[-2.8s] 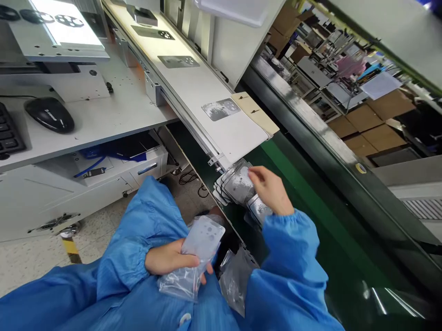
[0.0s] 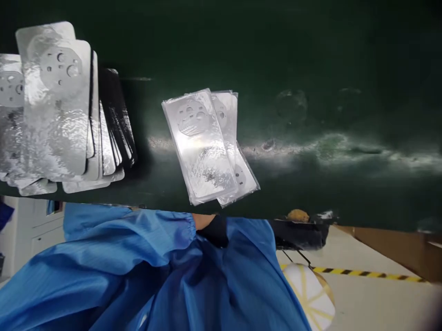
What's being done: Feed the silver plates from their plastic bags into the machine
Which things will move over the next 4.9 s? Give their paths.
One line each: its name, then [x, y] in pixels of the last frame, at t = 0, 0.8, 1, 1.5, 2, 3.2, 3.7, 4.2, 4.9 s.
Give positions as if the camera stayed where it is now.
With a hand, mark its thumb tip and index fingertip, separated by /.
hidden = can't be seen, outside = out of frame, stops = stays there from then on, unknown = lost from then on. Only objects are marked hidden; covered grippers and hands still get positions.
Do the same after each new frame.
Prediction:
clear plastic bag of plates: [199, 145] [199, 145] [199, 145] [199, 144] [189, 196] outside outside outside outside

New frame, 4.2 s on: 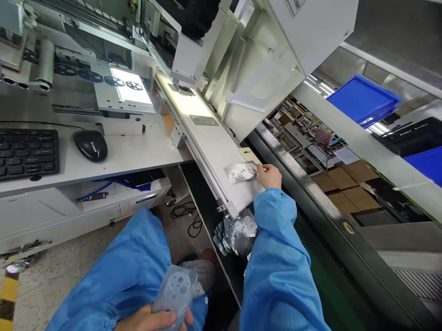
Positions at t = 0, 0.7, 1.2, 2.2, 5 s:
silver plate: [242, 172] [230, 164] [213, 137] stops
clear plastic bag of plates: [173, 299] [177, 290] [179, 306] outside hidden
left hand: [174, 317]/[184, 327] [177, 303]/[188, 310] unknown
right hand: [258, 163]/[259, 166] [227, 168]/[232, 166] [234, 186]/[235, 179] [241, 280]/[243, 255] [191, 302]/[190, 293]

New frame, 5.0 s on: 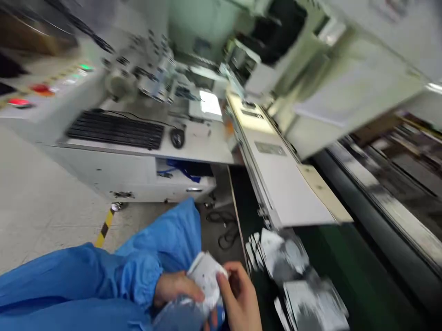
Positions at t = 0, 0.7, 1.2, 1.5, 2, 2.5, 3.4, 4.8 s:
silver plate: [204, 280] [218, 280] [261, 232] [299, 198] [292, 184] [294, 170] stops
clear plastic bag of plates: [190, 299] [189, 299] [194, 276] [195, 268] [197, 262] [198, 262] [202, 292] [210, 293]
left hand: [210, 283]/[216, 304] [196, 301]/[208, 325] [192, 284]/[209, 305] [192, 273]/[211, 285] [193, 268]/[196, 285] [200, 266]/[217, 283] [196, 311]/[213, 326] [220, 299]/[227, 319]
right hand: [217, 276]/[216, 273] [228, 275]/[232, 289] [303, 223]/[301, 233] [332, 201]/[329, 206] [282, 188]/[286, 187] [263, 204]/[260, 205] [227, 267]/[233, 273] [250, 288]/[242, 268]

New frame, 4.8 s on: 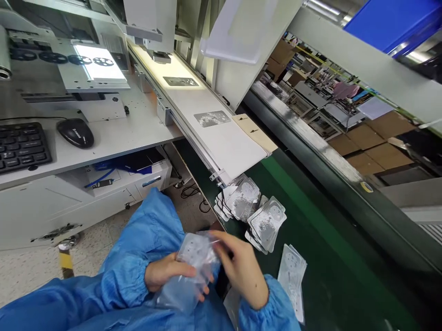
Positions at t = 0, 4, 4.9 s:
silver plate: hidden [290, 276] [224, 297]
clear plastic bag of plates: [292, 279] [289, 278] [226, 303]
left hand: [197, 272]/[210, 276] outside [252, 265]/[262, 266]
right hand: [219, 244]/[209, 233] [288, 280]/[304, 289] [222, 316]/[209, 293]

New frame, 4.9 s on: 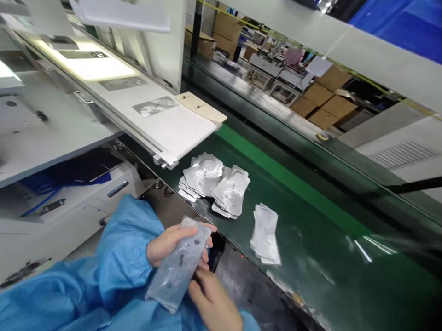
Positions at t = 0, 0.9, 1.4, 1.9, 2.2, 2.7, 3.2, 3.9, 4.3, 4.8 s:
silver plate: [180, 263] [190, 124] [184, 124] [170, 113] stops
silver plate: hidden hidden hidden hidden hidden hidden hidden [283, 236] [202, 237] [160, 267]
clear plastic bag of plates: [178, 267] [131, 255] [136, 245] [140, 236] [162, 243] [160, 243] hidden hidden hidden hidden
clear plastic bag of plates: hidden hidden hidden hidden hidden hidden [266, 232] [281, 238] [202, 242] [167, 275]
shiny silver sheet: hidden [148, 248] [151, 241] [153, 234] [170, 234] [206, 171] stops
left hand: [204, 226]/[218, 225] [126, 261]/[158, 256] unknown
right hand: [187, 281]/[179, 267] [198, 105]/[202, 114] [176, 129]/[181, 123] [143, 190]/[148, 190] [163, 212]/[170, 216] [213, 157]/[215, 155] [242, 278]/[239, 269] [277, 234]/[284, 238] [208, 246]/[207, 234] [171, 233]/[179, 239]

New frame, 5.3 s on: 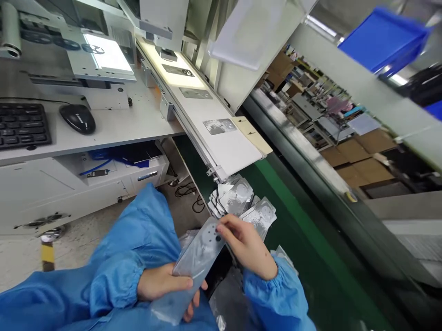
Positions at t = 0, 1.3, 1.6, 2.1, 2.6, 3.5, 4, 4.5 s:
silver plate: [200, 255] [238, 150] [237, 143] stops
clear plastic bag of plates: [186, 276] [184, 240] [191, 249] [193, 284] [188, 272] [194, 299] hidden hidden
clear plastic bag of plates: [286, 280] [286, 280] [286, 280] [286, 280] [286, 280] [286, 280] [297, 291] [292, 293]
shiny silver sheet: hidden [186, 237] [193, 246] [196, 278] [193, 263] [235, 195] stops
left hand: [194, 282]/[204, 289] [184, 250]/[196, 253] [194, 257]/[205, 264] [194, 310]/[202, 326] [189, 295]/[197, 299] [214, 299]/[201, 309] [226, 322]/[213, 322] [213, 304]/[207, 305]
right hand: [220, 222]/[220, 228] [231, 148]/[233, 145] [218, 208]/[216, 207] [209, 265]/[210, 270] [206, 242]/[206, 243] [212, 293]/[204, 274] [275, 302]/[288, 305] [280, 283]/[294, 284]

